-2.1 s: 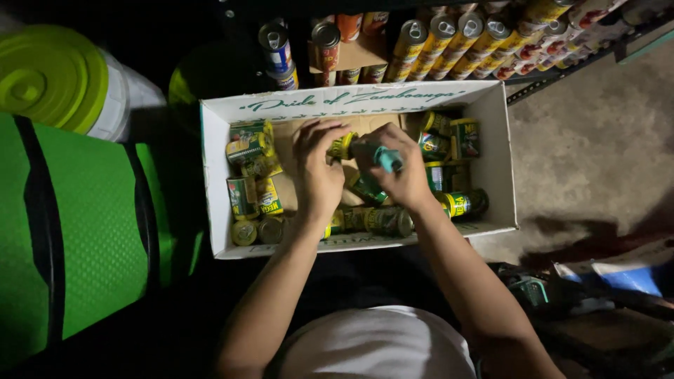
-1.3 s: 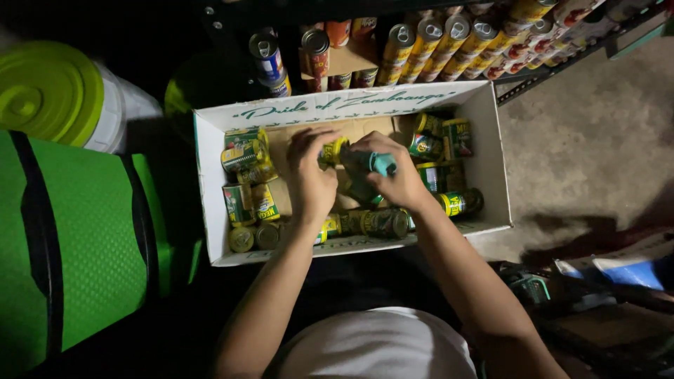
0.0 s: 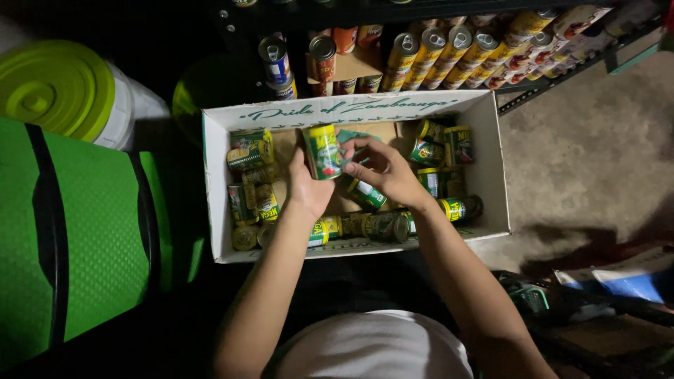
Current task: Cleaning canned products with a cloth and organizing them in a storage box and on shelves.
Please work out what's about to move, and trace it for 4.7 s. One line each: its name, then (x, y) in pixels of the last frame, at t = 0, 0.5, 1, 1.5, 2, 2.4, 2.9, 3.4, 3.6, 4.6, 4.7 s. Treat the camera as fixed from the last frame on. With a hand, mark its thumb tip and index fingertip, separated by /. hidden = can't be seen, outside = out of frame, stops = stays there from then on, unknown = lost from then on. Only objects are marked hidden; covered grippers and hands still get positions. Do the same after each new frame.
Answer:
teal cleaning cloth: (356, 141) (356, 141) (356, 141) (356, 141) (356, 141) (333, 143) (347, 137) (391, 148) (370, 160) (318, 141) (330, 115)
green and yellow sardine can: (323, 152) (342, 142) (437, 15) outside outside outside hidden hidden hidden hidden hidden
green and yellow sardine can: (369, 194) (369, 194) (369, 194) (369, 194) (369, 194) (369, 194) (348, 189) (337, 163) (327, 153) (299, 131) (308, 139)
left hand: (298, 131)/(332, 129) (304, 127)/(327, 124) (409, 60)/(397, 21) (436, 14)/outside (347, 90)/(366, 84) (328, 196)/(329, 180) (351, 202)/(354, 177) (341, 151)/(332, 157) (333, 139)/(350, 145) (311, 130)/(325, 130) (325, 132)/(337, 133)
right hand: (344, 171)/(343, 151) (348, 166)/(349, 138) (423, 44)/(447, 22) outside (407, 65)/(422, 51) (338, 141)/(366, 128) (373, 137)/(391, 124) (416, 125)/(416, 125) (385, 135)/(393, 130) (336, 152)/(350, 153) (344, 123)/(355, 130)

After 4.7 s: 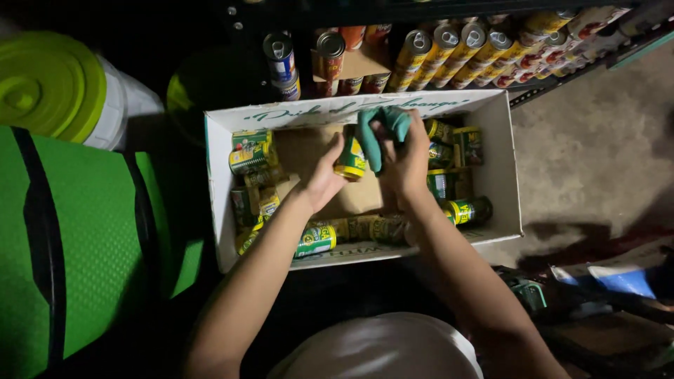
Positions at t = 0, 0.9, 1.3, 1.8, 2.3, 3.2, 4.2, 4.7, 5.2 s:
teal cleaning cloth: (381, 131) (366, 139) (370, 139) (366, 148) (356, 163) (356, 163) (378, 150) (372, 163) (364, 174)
green and yellow sardine can: (352, 154) (337, 156) (342, 159) (334, 158) (332, 162) (332, 155) (332, 142) (330, 140) (330, 134)
left hand: (344, 133)/(355, 132) (335, 133)/(348, 138) (335, 140)/(345, 143) (326, 132)/(338, 144) (322, 130)/(336, 145) (308, 128)/(330, 149) (328, 126)/(343, 135) (336, 129)/(337, 133) (335, 122)/(326, 124)
right hand: (371, 126)/(382, 134) (359, 136)/(372, 134) (361, 140)/(371, 140) (353, 148)/(364, 144) (351, 167)/(358, 157) (341, 165)/(356, 154) (366, 148)/(384, 133) (358, 156)/(367, 154) (354, 175)/(349, 156)

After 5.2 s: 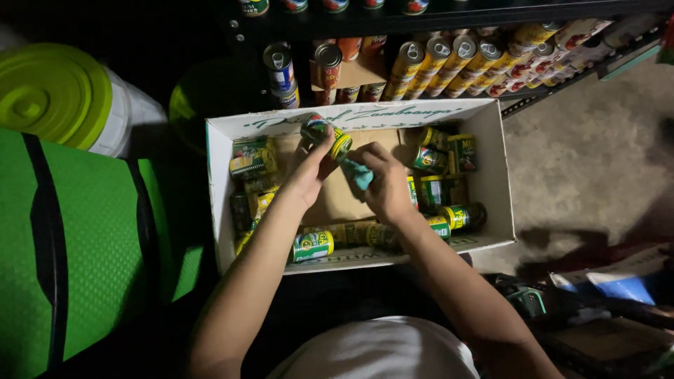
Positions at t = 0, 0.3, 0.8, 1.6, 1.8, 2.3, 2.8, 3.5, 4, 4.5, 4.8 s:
teal cleaning cloth: (358, 174) (368, 163) (371, 170) (378, 158) (359, 165) (352, 158) (363, 156) (378, 147) (362, 179) stops
green and yellow sardine can: (325, 137) (328, 140) (330, 140) (336, 149) (333, 148) (327, 152) (333, 146) (332, 137) (336, 139) (352, 134) (356, 133)
left hand: (333, 127)/(324, 130) (336, 125)/(329, 128) (339, 132)/(328, 131) (347, 160)/(351, 132) (335, 161)/(347, 131) (332, 156)/(349, 128) (329, 154)/(349, 127) (335, 150)/(338, 116) (359, 150)/(330, 120) (357, 156)/(334, 128) (351, 158)/(337, 128)
right hand: (351, 179)/(346, 160) (358, 161)/(365, 142) (350, 161)/(359, 155) (371, 156)/(373, 135) (363, 172)/(351, 150) (355, 167)/(347, 144) (363, 160)/(356, 135) (380, 159)/(379, 128) (343, 169)/(363, 119) (367, 131)/(359, 126) (367, 132)/(365, 125)

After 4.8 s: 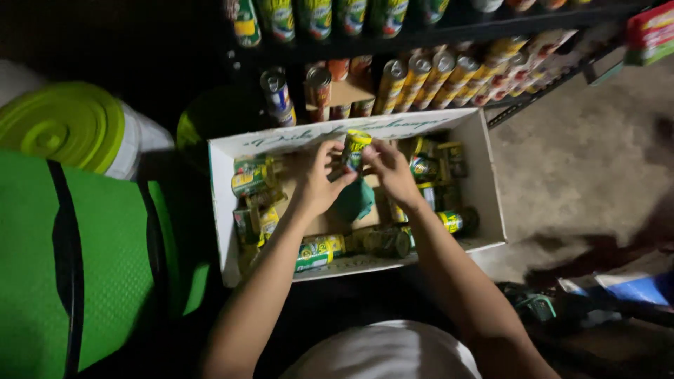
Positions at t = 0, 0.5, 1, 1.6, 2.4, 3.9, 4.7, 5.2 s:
teal cleaning cloth: (356, 200) (356, 200) (356, 200) (356, 200) (356, 200) (340, 180) (316, 166) (318, 176)
green and yellow sardine can: (434, 9) (434, 9) outside outside outside hidden hidden hidden
green and yellow sardine can: (356, 152) (434, 56) outside outside outside hidden hidden hidden
green and yellow sardine can: (251, 179) (251, 179) (251, 179) (251, 179) (251, 179) (266, 165) (273, 154) (293, 142)
left hand: (353, 175)/(339, 148) (420, 93)/(416, 45) (492, 13)/outside outside (414, 80)/(426, 24) (300, 178)/(309, 155) (305, 131)/(321, 151) (305, 132)/(319, 148)
right hand: (366, 151)/(365, 145) (422, 80)/(446, 45) outside outside outside (336, 177)/(347, 163) (329, 180)/(325, 160) (334, 191)/(319, 160)

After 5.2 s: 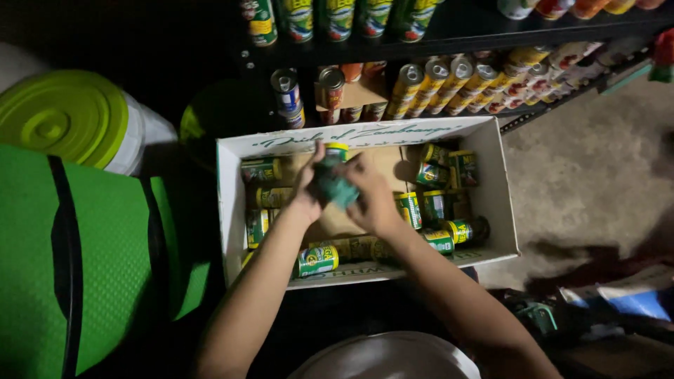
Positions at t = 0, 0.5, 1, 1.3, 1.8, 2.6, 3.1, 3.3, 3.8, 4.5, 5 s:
teal cleaning cloth: (335, 185) (327, 202) (361, 170) (349, 177) (339, 176) (355, 169) (358, 165) (333, 196) (332, 198) (362, 169) (369, 162)
green and yellow sardine can: (334, 161) (332, 166) (339, 177) (336, 167) (333, 165) (333, 167) (337, 175) (335, 164) (332, 166) (337, 177) (335, 178)
left hand: (319, 138)/(333, 155) (315, 147)/(316, 138) (332, 142)/(348, 156) (325, 139)/(344, 151) (316, 140)/(331, 151) (323, 140)/(335, 152) (325, 158)/(338, 166) (328, 133)/(309, 153) (312, 143)/(330, 159) (326, 156)/(341, 163) (323, 144)/(342, 152)
right hand: (347, 200)/(333, 168) (333, 212)/(320, 186) (355, 169)/(353, 149) (347, 189)/(350, 156) (349, 196)/(345, 157) (356, 184)/(353, 155) (358, 172)/(356, 153) (337, 206)/(331, 177) (341, 214)/(327, 184) (361, 178)/(360, 152) (368, 176)/(367, 143)

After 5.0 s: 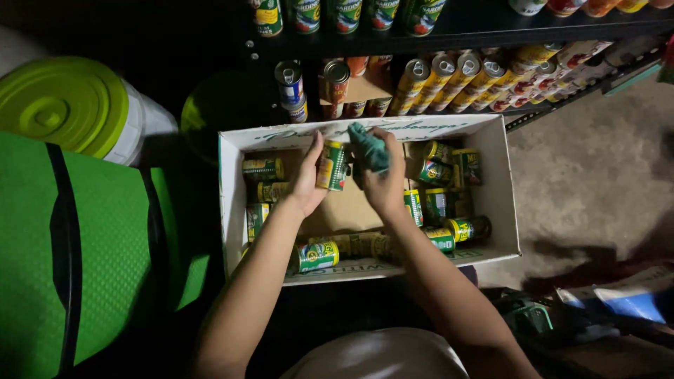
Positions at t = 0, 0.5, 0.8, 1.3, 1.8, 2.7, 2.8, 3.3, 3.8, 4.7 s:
teal cleaning cloth: (369, 149) (349, 172) (358, 165) (358, 157) (373, 167) (357, 161) (361, 157) (361, 164) (359, 161) (365, 174)
green and yellow sardine can: (333, 165) (331, 158) (327, 153) (324, 150) (322, 157) (329, 160) (329, 156) (327, 149) (331, 163) (335, 149)
left hand: (321, 129)/(340, 139) (316, 135)/(334, 143) (328, 139)/(341, 148) (324, 133)/(336, 140) (329, 176)/(315, 138) (324, 168)/(339, 142) (328, 169)/(342, 140) (328, 164)/(338, 134) (325, 176)/(337, 146) (352, 161)/(328, 127)
right hand: (367, 164)/(367, 129) (347, 183)/(345, 158) (353, 166)/(354, 150) (362, 169)/(367, 157) (368, 167)/(382, 161) (348, 161)/(352, 155) (360, 154)/(357, 156) (351, 171)/(349, 147) (356, 157)/(350, 150) (356, 153)/(371, 142)

